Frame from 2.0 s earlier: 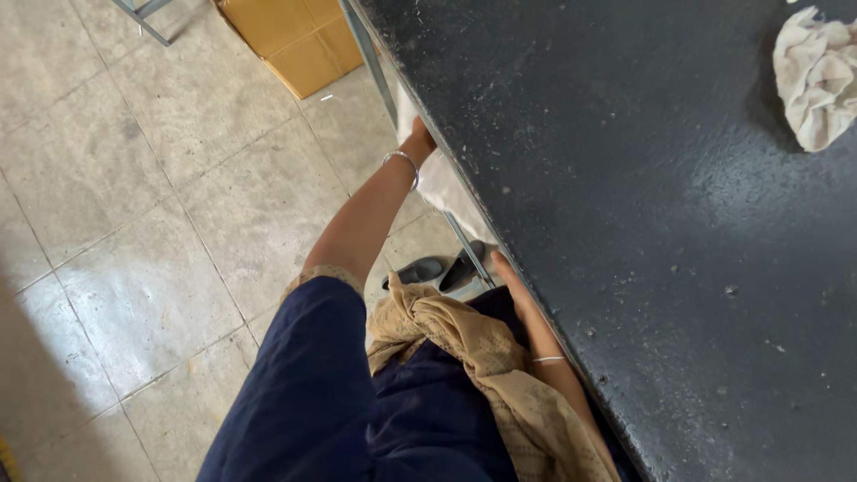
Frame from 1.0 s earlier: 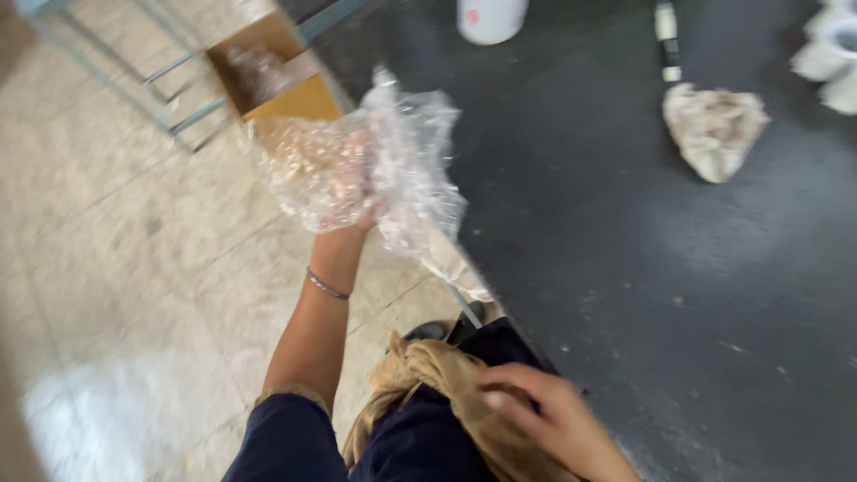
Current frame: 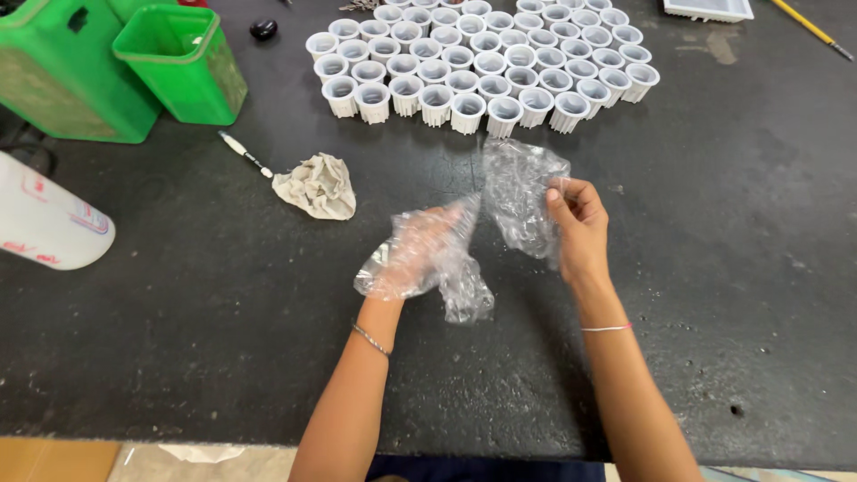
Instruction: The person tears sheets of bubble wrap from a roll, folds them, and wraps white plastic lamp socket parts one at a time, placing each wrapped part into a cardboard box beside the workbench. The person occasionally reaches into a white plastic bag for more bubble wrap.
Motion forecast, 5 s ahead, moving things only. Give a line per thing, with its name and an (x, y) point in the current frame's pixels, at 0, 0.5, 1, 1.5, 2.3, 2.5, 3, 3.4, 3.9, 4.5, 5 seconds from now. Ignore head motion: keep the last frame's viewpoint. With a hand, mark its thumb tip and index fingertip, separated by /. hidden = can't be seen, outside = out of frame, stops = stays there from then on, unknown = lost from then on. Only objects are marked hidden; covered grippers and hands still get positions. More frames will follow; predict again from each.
clear plastic bag: (522, 194) (514, 197) (507, 249) (509, 232) (529, 200) (532, 209) (529, 203) (517, 199) (523, 227) (507, 231) (490, 230)
clear plastic bag: (465, 288) (475, 302) (469, 314) (473, 299) (470, 297) (468, 301) (459, 291) (462, 290) (462, 320) (454, 306) (437, 293)
clear plastic bag: (412, 250) (420, 268) (411, 275) (416, 259) (418, 257) (414, 260) (405, 258) (410, 258) (405, 278) (397, 274) (383, 268)
left hand: (450, 224)/(452, 205) (466, 238)/(473, 235) (470, 247)/(466, 255) (466, 236)/(462, 239) (477, 235)/(480, 234) (474, 244)/(475, 242) (443, 230)/(444, 236) (454, 229)/(462, 229) (452, 265)/(454, 266) (438, 246)/(438, 254) (413, 238)/(415, 248)
right hand: (552, 193)/(554, 188) (543, 217)/(563, 186) (547, 222)/(538, 216) (527, 239)/(517, 214) (537, 234)/(546, 185) (531, 237)/(517, 222) (514, 241)/(549, 175) (509, 232)/(525, 188) (498, 240)/(514, 199) (472, 269)/(494, 206) (500, 261)/(490, 239)

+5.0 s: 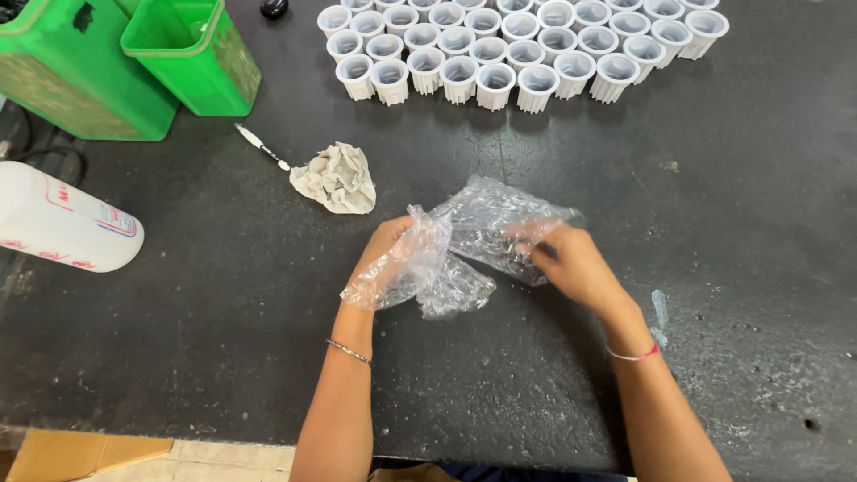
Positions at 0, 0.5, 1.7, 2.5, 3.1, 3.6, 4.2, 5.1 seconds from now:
clear plastic bag: (506, 228) (531, 245) (372, 256) stops
clear plastic bag: (455, 288) (464, 324) (475, 231) (487, 242) (569, 179) (506, 197) (492, 203) (532, 241)
clear plastic bag: (399, 264) (414, 280) (386, 234) (401, 232) (401, 254) (448, 281) stops
left hand: (428, 232)/(432, 242) (455, 260)/(461, 266) (427, 247)/(418, 194) (445, 238)/(444, 198) (444, 218)/(461, 208) (468, 218)/(474, 240) (469, 228)/(470, 252) (467, 253)/(487, 260)
right hand: (521, 254)/(510, 230) (486, 248)/(500, 200) (476, 332)/(446, 281) (511, 250)/(505, 226) (603, 197)/(611, 193) (581, 195)/(592, 193) (516, 236)/(506, 210) (500, 249)/(512, 200)

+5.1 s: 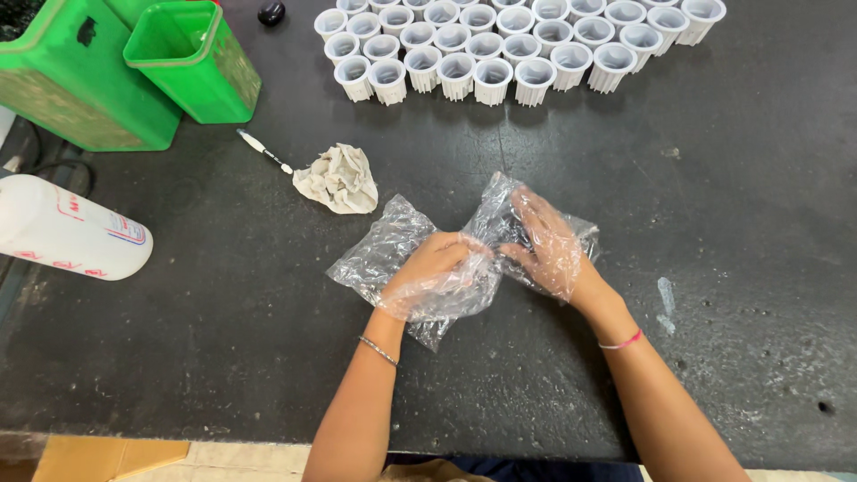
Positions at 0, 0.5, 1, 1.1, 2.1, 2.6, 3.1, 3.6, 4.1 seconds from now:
clear plastic bag: (533, 238) (504, 213) (494, 200) (496, 202) (507, 211) (537, 189) (463, 185) (437, 284) (407, 277)
clear plastic bag: (449, 281) (433, 267) (423, 263) (423, 262) (437, 279) (452, 263) (498, 334) (442, 199) (494, 190)
left hand: (469, 252)/(489, 258) (443, 226)/(461, 222) (438, 228)/(452, 221) (436, 231)/(450, 220) (454, 243)/(470, 226) (476, 214)/(483, 215) (534, 318)/(539, 311) (434, 179)/(445, 161) (453, 184)/(447, 178)
right hand: (502, 247)/(512, 198) (532, 240)/(528, 215) (524, 243)/(553, 175) (529, 242)/(561, 167) (505, 224)/(532, 183) (610, 170)/(618, 169) (498, 202)/(508, 194) (485, 217)/(495, 204) (541, 177)/(557, 150)

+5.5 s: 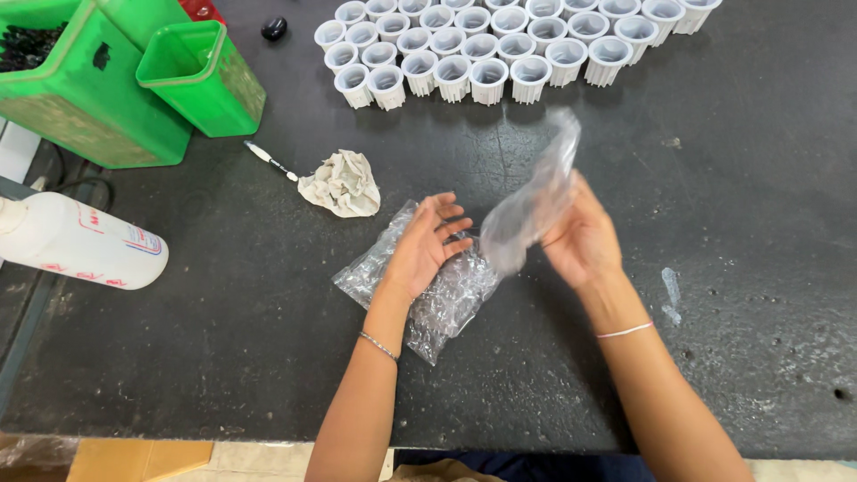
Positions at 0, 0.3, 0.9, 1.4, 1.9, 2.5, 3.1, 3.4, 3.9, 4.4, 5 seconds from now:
clear plastic bag: (533, 194) (520, 181) (529, 236) (534, 231) (487, 217) (493, 217) (498, 213) (494, 199) (495, 184) (497, 187) (426, 227)
left hand: (428, 204)/(451, 199) (449, 220)/(450, 187) (483, 239)/(483, 221) (473, 224)/(476, 225) (428, 203)/(427, 206) (434, 224)/(439, 183) (457, 269)/(438, 188) (458, 259)/(430, 181) (457, 259)/(434, 180) (458, 262)/(436, 181) (465, 266)/(465, 187)
right hand: (573, 180)/(557, 170) (597, 169)/(585, 163) (492, 235)/(476, 205) (486, 247)/(493, 191) (510, 270)/(504, 194) (534, 272)/(534, 183) (560, 248)/(582, 160) (563, 200)/(569, 173) (564, 209)/(559, 197) (583, 175)/(574, 158) (544, 190)/(525, 174)

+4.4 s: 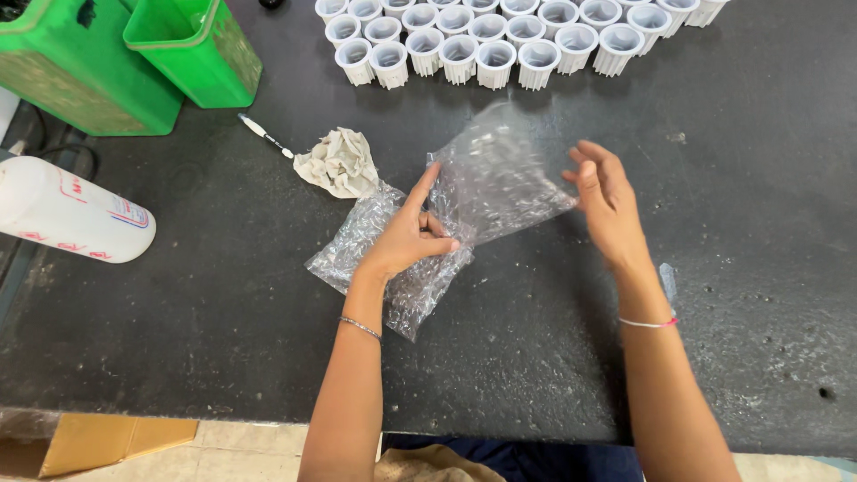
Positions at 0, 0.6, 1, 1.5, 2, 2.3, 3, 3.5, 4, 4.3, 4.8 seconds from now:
clear plastic bag: (498, 174) (421, 213) (422, 219) (572, 93) (444, 230) (427, 242) (427, 263) (452, 180) (458, 189) (464, 189) (444, 251)
left hand: (455, 249)/(436, 165) (461, 253)/(465, 173) (477, 248)/(483, 175) (451, 174)/(465, 164) (378, 148)/(408, 140) (401, 202)/(369, 166) (419, 224)/(402, 191) (409, 179)/(395, 153) (430, 221)/(408, 152) (421, 194)/(411, 166) (419, 215)/(407, 210)
right hand: (587, 166)/(577, 149) (546, 179)/(527, 163) (454, 140)/(450, 150) (629, 90)/(618, 82) (476, 217)/(463, 209) (466, 218)/(452, 210) (446, 237)/(448, 183) (483, 199)/(522, 110) (486, 222)/(520, 135) (494, 197)/(505, 174) (483, 200)/(496, 165)

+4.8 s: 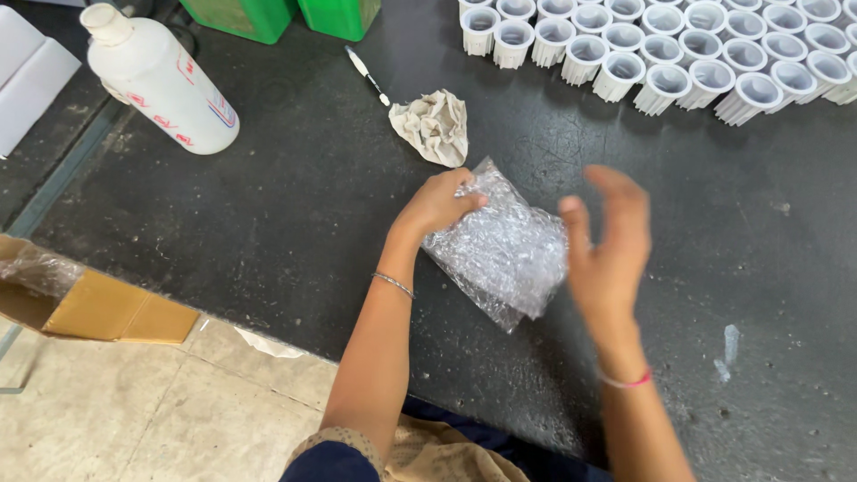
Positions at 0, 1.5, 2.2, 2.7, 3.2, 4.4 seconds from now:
clear plastic bag: (498, 245) (499, 235) (434, 204) (420, 211) (420, 211) (417, 221)
white plastic bottle with red markings: (165, 83) (165, 83) (165, 83) (165, 79) (329, 76) (380, 125)
left hand: (481, 202)/(469, 194) (455, 175)/(440, 179) (397, 172)/(376, 177) (191, 56)/(48, 36) (348, 97)/(252, 19) (352, 188)/(345, 166)
right hand: (565, 208)/(592, 178) (457, 248)/(493, 209) (426, 273)/(426, 232) (422, 270)/(421, 229) (418, 272)/(419, 231) (447, 237)/(451, 214)

